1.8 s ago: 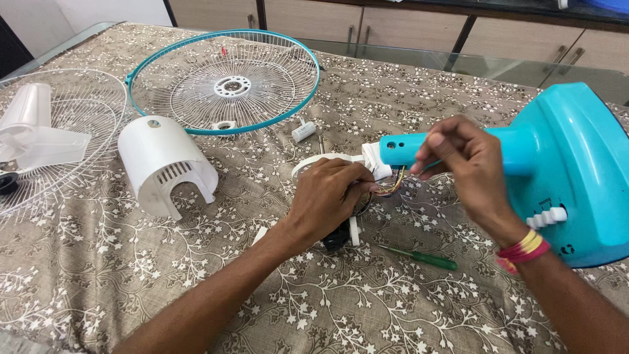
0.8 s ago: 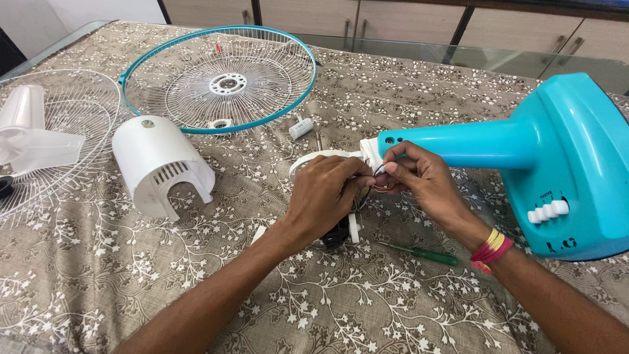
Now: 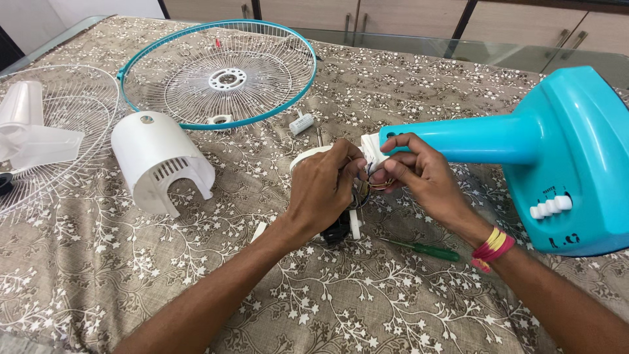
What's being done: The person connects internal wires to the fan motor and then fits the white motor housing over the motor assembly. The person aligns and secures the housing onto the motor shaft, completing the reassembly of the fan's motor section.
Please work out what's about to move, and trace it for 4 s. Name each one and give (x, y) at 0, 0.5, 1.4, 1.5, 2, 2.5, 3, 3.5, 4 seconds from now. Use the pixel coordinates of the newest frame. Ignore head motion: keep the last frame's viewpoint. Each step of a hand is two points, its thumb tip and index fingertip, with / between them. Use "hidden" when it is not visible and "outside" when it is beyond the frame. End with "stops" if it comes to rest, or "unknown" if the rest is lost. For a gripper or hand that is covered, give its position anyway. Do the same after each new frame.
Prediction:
bundle of thin coloured wires: (374, 178) (373, 179) (377, 181) (378, 182) (377, 181) (380, 182) stops
left hand: (361, 162)/(355, 162) (365, 164)/(359, 163) (358, 188)/(367, 170) (350, 188)/(365, 172) (365, 179)/(364, 168) (375, 179)/(378, 169) (379, 187)/(379, 177) stops
right hand: (389, 162)/(384, 154) (386, 164)/(376, 164) (386, 175)/(384, 165) (387, 175)/(385, 164) (389, 176)/(389, 168) (389, 183)/(389, 178) (391, 176)/(391, 170) (389, 175)/(390, 168) (385, 176)/(392, 152)

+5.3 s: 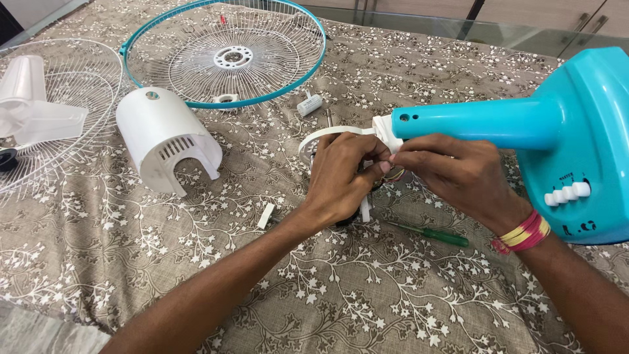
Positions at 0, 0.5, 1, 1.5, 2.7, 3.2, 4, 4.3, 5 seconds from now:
right hand: (407, 166)/(398, 159) (400, 169)/(404, 162) (408, 161)/(405, 170) (404, 161)/(411, 170) (397, 174)/(399, 157) (395, 168)/(404, 157) (406, 161)/(401, 171) (404, 161)/(398, 171) (411, 181)/(402, 160)

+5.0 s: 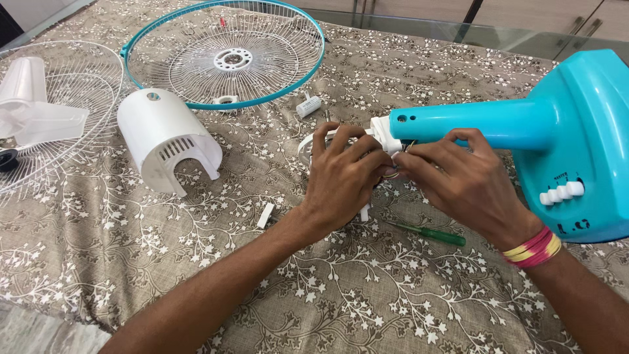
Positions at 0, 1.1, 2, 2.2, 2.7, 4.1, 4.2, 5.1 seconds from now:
bundle of thin coloured wires: (392, 166) (403, 161) stops
right hand: (409, 180)/(399, 159) (410, 168)/(406, 179) (413, 177)/(404, 166) (412, 174)/(406, 167) (411, 170)/(406, 175) (407, 174)/(404, 171) (403, 169)/(396, 175) (394, 182)/(402, 165)

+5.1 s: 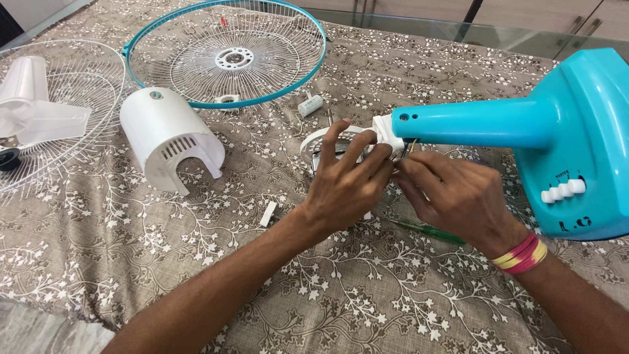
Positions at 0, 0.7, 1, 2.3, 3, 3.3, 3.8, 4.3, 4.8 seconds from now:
right hand: (395, 181)/(403, 164) (404, 171)/(408, 165) (406, 168)/(402, 180) (403, 176)/(408, 165) (406, 170)/(399, 180) (409, 161)/(407, 164) (407, 178)/(403, 168) (406, 173)/(407, 168) (408, 173)/(407, 182)

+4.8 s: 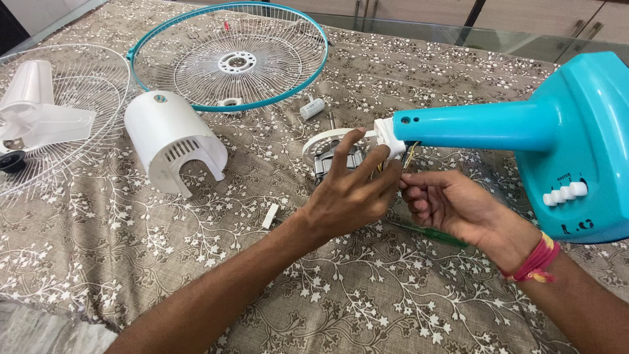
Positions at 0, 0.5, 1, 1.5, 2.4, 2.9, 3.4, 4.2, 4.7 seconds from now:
left hand: (394, 175)/(385, 179) (392, 177)/(388, 168) (395, 184)/(386, 170) (393, 185)/(385, 169) (389, 183)/(382, 173) (384, 187)/(381, 178) (380, 174)/(386, 176) (377, 175)/(382, 176) (383, 176)/(388, 173)
right hand: (410, 176)/(408, 185) (404, 179)/(404, 167) (402, 176)/(406, 166) (395, 184)/(400, 176) (403, 181)/(405, 173) (405, 178)/(404, 191) (409, 172)/(401, 181) (405, 179)/(400, 182) (418, 155)/(404, 181)

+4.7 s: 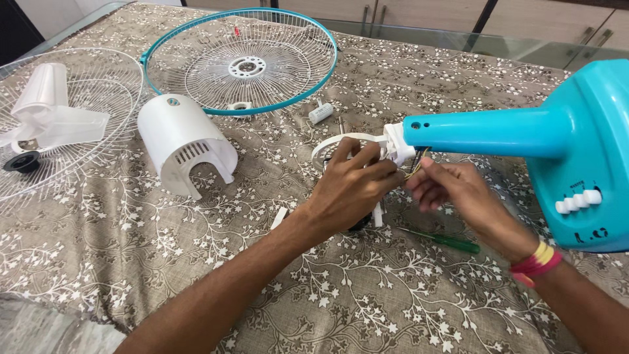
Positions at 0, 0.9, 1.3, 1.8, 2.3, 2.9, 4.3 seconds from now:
bundle of thin coloured wires: (413, 170) (398, 177) (398, 176) (401, 180) (404, 180) stops
left hand: (390, 183)/(396, 180) (380, 175)/(386, 180) (386, 173)/(389, 178) (384, 179)/(394, 183) (392, 189)/(400, 183) (394, 180)/(396, 159) (403, 185)/(398, 162)
right hand: (426, 163)/(412, 188) (409, 178)/(404, 166) (408, 172)/(406, 163) (410, 176)/(401, 153) (412, 177)/(408, 166) (410, 179)/(410, 170) (409, 184)/(413, 168)

